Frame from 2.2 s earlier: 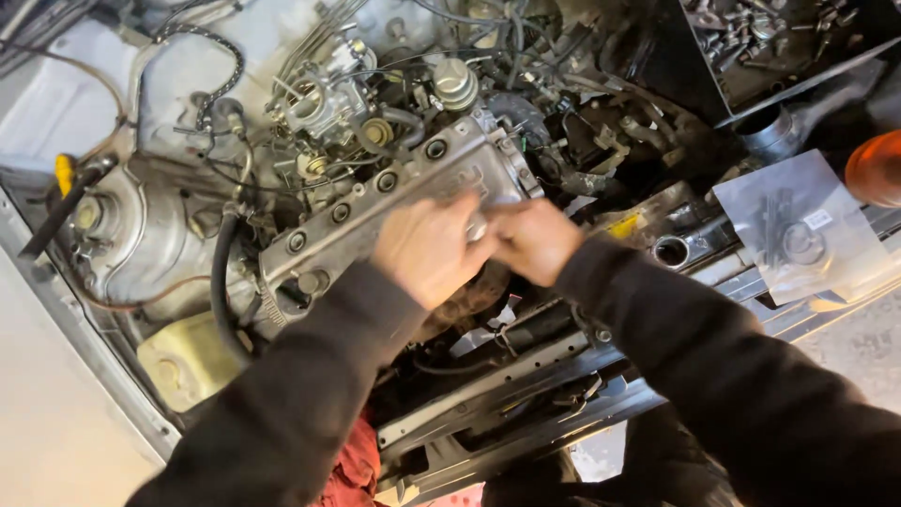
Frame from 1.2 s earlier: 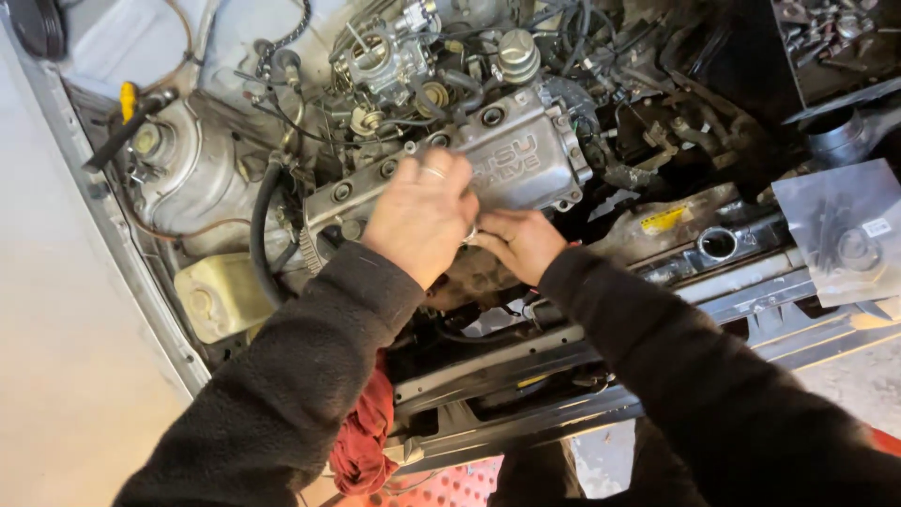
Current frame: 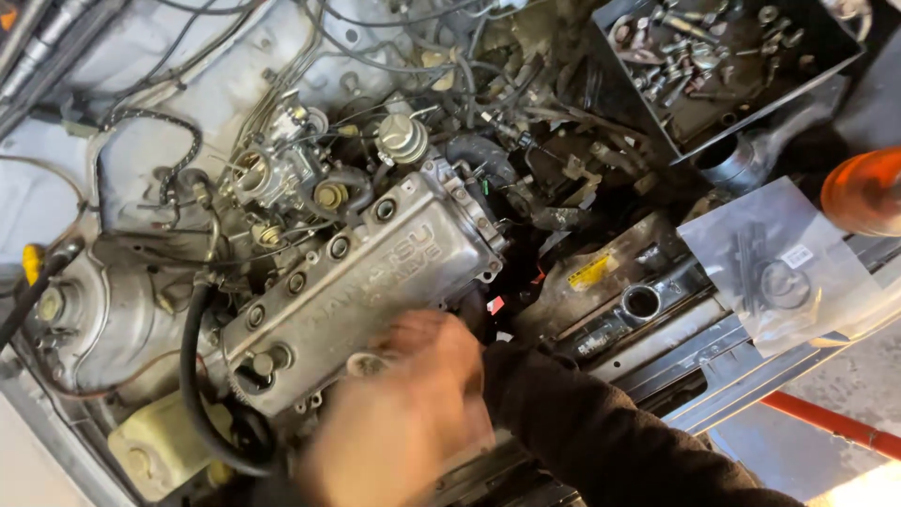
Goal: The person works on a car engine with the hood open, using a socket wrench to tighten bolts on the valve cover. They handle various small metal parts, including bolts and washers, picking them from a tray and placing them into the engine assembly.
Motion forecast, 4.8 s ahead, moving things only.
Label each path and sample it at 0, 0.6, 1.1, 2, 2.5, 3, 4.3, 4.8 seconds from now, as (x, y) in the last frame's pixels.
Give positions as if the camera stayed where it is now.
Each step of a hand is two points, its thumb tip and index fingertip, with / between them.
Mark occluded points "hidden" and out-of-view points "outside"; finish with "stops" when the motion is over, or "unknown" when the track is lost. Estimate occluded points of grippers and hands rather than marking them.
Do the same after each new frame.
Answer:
ratchet socket wrench with orange handle: (369, 369) (350, 388) (333, 389) (356, 413) (323, 349) hidden (352, 323) (355, 344)
left hand: (428, 406)/(408, 390) (382, 398)/(370, 380) (350, 415)/(344, 391) unknown
right hand: (387, 362)/(377, 348) (393, 372)/(378, 348) (393, 377)/(369, 345) (402, 386)/(374, 350) (404, 356)/(386, 341) (407, 399)/(379, 358) (396, 355)/(392, 339) (412, 339)/(405, 329)

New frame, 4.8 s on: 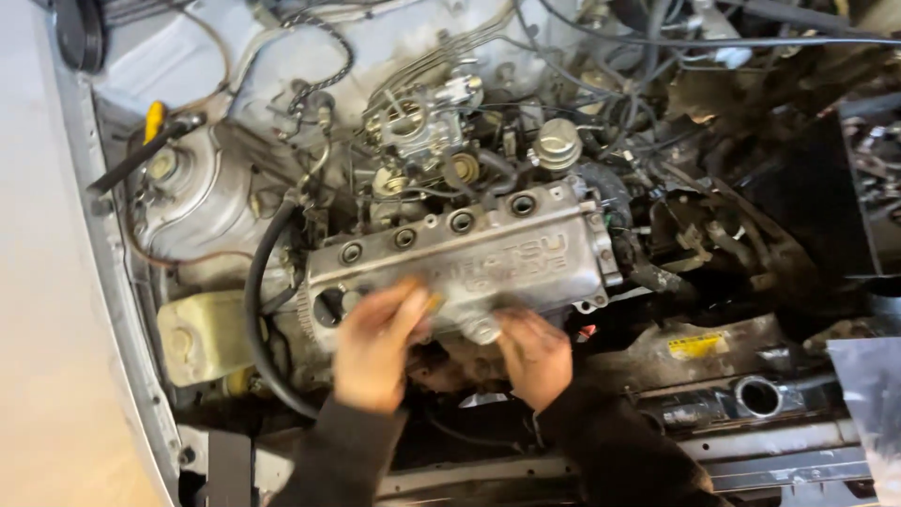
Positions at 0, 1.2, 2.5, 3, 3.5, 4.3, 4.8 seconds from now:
ratchet socket wrench with orange handle: (450, 313) (489, 292) (503, 276) (490, 289) (473, 313) (503, 276) (521, 253)
left hand: (431, 310)/(412, 284) (462, 275)/(452, 256) (468, 263)/(470, 249) (456, 286)/(439, 259) (460, 329)/(439, 288) (564, 292)/(560, 278) (478, 232)/(487, 232)
right hand: (498, 330)/(497, 318) (506, 323)/(507, 312) (508, 318)/(507, 309) (508, 317)/(509, 306) (513, 318)/(504, 313) (509, 305)/(520, 295) (510, 311)/(518, 307)

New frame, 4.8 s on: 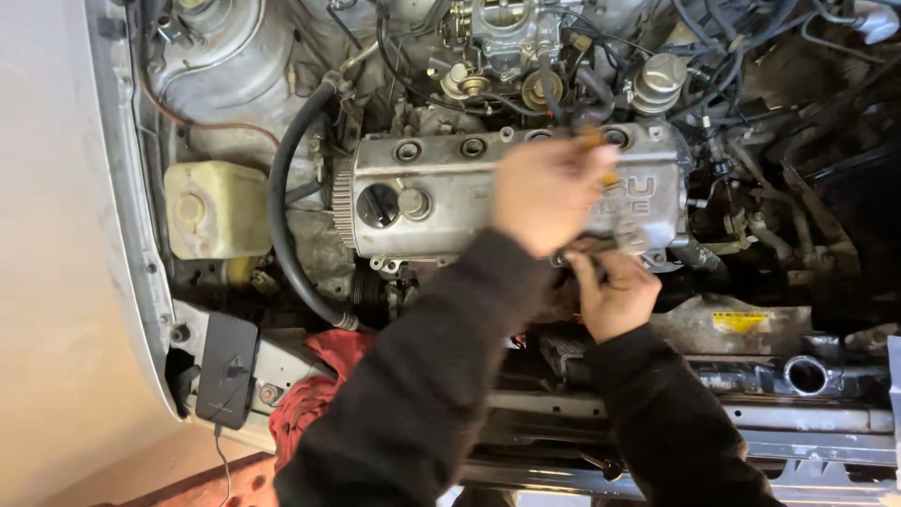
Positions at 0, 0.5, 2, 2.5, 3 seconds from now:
ratchet socket wrench with orange handle: (615, 194) (572, 196) hidden hidden hidden
left hand: (593, 155)/(591, 161) (592, 163)/(571, 155) (650, 216)/(636, 229) (706, 254)/(692, 236) (696, 247)/(677, 253)
right hand: (572, 256)/(581, 253) (567, 264)/(577, 249) (677, 260)/(627, 311) unknown

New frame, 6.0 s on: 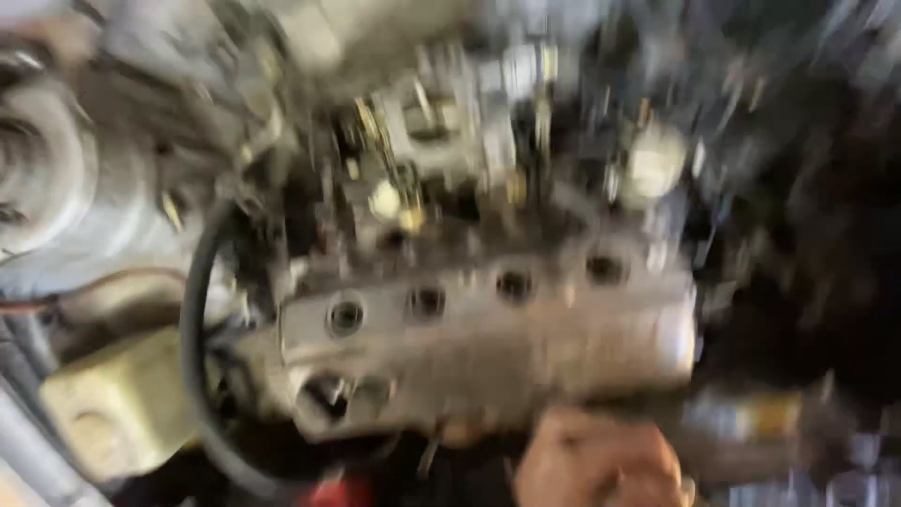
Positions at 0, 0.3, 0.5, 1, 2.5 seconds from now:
ratchet socket wrench with orange handle: hidden (640, 495) (651, 481) (650, 447) (611, 493)

